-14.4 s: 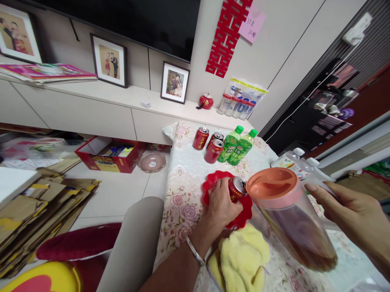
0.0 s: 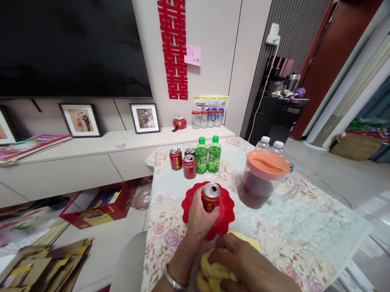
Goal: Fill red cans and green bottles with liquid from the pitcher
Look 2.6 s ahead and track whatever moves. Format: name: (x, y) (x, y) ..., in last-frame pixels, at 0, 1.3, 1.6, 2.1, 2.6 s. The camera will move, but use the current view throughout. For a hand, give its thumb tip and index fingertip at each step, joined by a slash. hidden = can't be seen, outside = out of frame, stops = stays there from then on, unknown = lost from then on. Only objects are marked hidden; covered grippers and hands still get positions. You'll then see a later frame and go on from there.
red drink can: (210, 199) (214, 202) (216, 204) (223, 210) (231, 216)
yellow cloth: (224, 263) (236, 231) (235, 230) (242, 237) (254, 244)
left hand: (216, 205)/(208, 187) (225, 206)/(211, 186) (229, 208)/(212, 186) (235, 217)/(218, 192) (243, 225)/(225, 195)
right hand: outside/(210, 272) (248, 204)/(243, 189) (241, 210)/(242, 190) (249, 211)/(246, 191) (245, 201)/(235, 195)

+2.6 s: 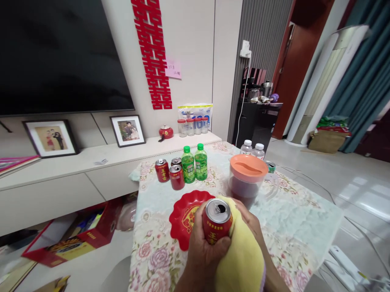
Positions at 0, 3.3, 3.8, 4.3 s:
red drink can: (216, 224) (213, 225) (198, 217) (206, 213)
yellow cloth: (240, 250) (238, 251) (216, 253) (219, 250)
left hand: (227, 232)/(211, 202) (225, 236)/(205, 204) (205, 220)/(187, 201) (200, 222)/(194, 203)
right hand: (228, 207)/(220, 201) (218, 219)/(218, 217) (214, 231)/(212, 205) (219, 232)/(222, 204)

